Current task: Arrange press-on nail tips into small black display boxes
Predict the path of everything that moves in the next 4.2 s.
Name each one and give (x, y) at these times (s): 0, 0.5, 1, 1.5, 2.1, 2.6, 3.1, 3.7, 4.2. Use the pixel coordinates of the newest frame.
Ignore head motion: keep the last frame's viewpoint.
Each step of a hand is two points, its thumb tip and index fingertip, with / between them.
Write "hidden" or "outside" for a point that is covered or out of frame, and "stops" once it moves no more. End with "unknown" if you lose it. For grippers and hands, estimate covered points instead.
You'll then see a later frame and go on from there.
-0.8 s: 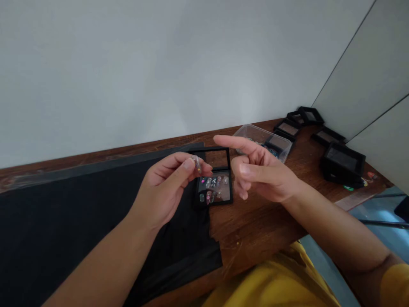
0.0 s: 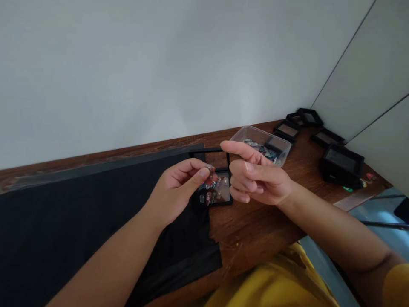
decorated press-on nail tip: (210, 169) (212, 170) (213, 171) (214, 174) (214, 172) (216, 185) (217, 195) stops
left hand: (218, 170)/(209, 177) (218, 172)/(211, 175) (222, 176)/(212, 178) (222, 174)/(216, 177) (222, 174)/(212, 180) (198, 153)/(195, 163) (190, 155)/(178, 155) (197, 159)/(188, 158) (197, 160)/(189, 154)
right hand: (232, 168)/(199, 149) (239, 171)/(203, 146) (237, 177)/(194, 153) (206, 182)/(217, 177) (209, 184)/(197, 165) (209, 186)/(209, 155) (219, 199)/(213, 192) (220, 198)/(220, 195) (219, 197)/(220, 198)

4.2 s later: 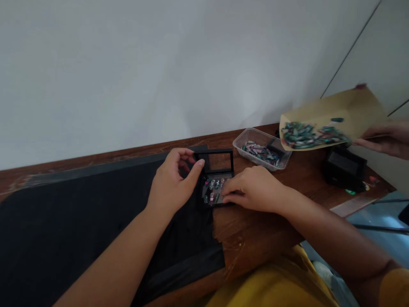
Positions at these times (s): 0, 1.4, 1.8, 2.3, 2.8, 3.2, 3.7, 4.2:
left hand: (201, 160)/(193, 155) (202, 160)/(189, 146) (205, 163)/(194, 148) (206, 164)/(198, 149) (202, 161)/(199, 143) (202, 161)/(202, 147) (202, 161)/(203, 147) (202, 163)/(196, 143)
right hand: (222, 198)/(223, 198) (222, 186)/(224, 187) (216, 199)/(221, 197) (221, 200)/(222, 201) (226, 200)/(227, 205) (228, 195)/(230, 200) (227, 201)/(228, 203) (230, 195)/(227, 193)

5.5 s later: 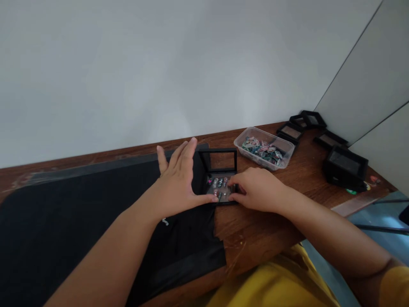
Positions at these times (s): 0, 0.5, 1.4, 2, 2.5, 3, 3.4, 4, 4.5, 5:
left hand: (218, 196)/(195, 137) (218, 185)/(196, 133) (219, 187)/(199, 135) (218, 188)/(200, 137) (221, 199)/(195, 136) (223, 197)/(194, 136) (223, 195)/(190, 134) (220, 182)/(186, 130) (208, 171)/(188, 130) (201, 167)/(196, 133)
right hand: (230, 196)/(229, 189) (228, 197)/(231, 193) (235, 191)/(226, 194) (237, 189)/(227, 195) (238, 187)/(228, 193) (235, 183)/(228, 180) (237, 177)/(229, 175) (231, 182)/(232, 173) (232, 183)/(232, 178) (232, 183)/(231, 179)

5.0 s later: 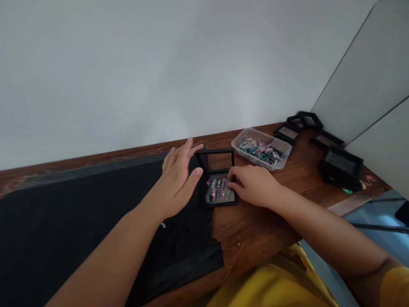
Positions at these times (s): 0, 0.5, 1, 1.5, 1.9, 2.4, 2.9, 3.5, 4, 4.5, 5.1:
left hand: (198, 168)/(193, 135) (208, 172)/(197, 136) (211, 183)/(198, 139) (211, 195)/(198, 143) (211, 193)/(198, 143) (208, 188)/(200, 148) (212, 190)/(205, 158) (211, 191)/(206, 154) (209, 192)/(202, 157) (208, 191)/(203, 159) (210, 189)/(205, 159)

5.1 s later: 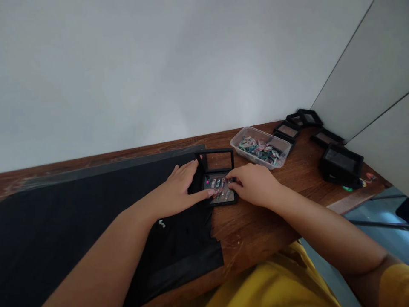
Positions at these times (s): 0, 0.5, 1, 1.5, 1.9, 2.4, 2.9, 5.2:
left hand: (210, 188)/(204, 158) (221, 186)/(205, 146) (217, 186)/(203, 143) (221, 188)/(207, 149) (214, 182)/(203, 147) (212, 181)/(204, 150) (215, 183)/(206, 149) unknown
right hand: (230, 183)/(225, 179) (231, 183)/(226, 180) (230, 183)/(226, 179) (231, 183)/(227, 178) (232, 182)/(229, 176) (227, 188)/(222, 190) (228, 186)/(223, 190) (222, 195)/(217, 194)

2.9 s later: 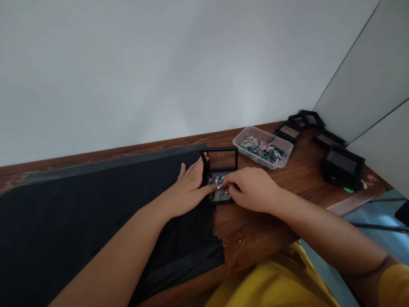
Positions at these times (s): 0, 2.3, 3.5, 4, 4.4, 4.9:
right hand: (229, 185)/(224, 189) (223, 194)/(218, 193) (216, 196)/(223, 197) (220, 190)/(227, 193) (219, 192)/(226, 195) (227, 188)/(230, 191)

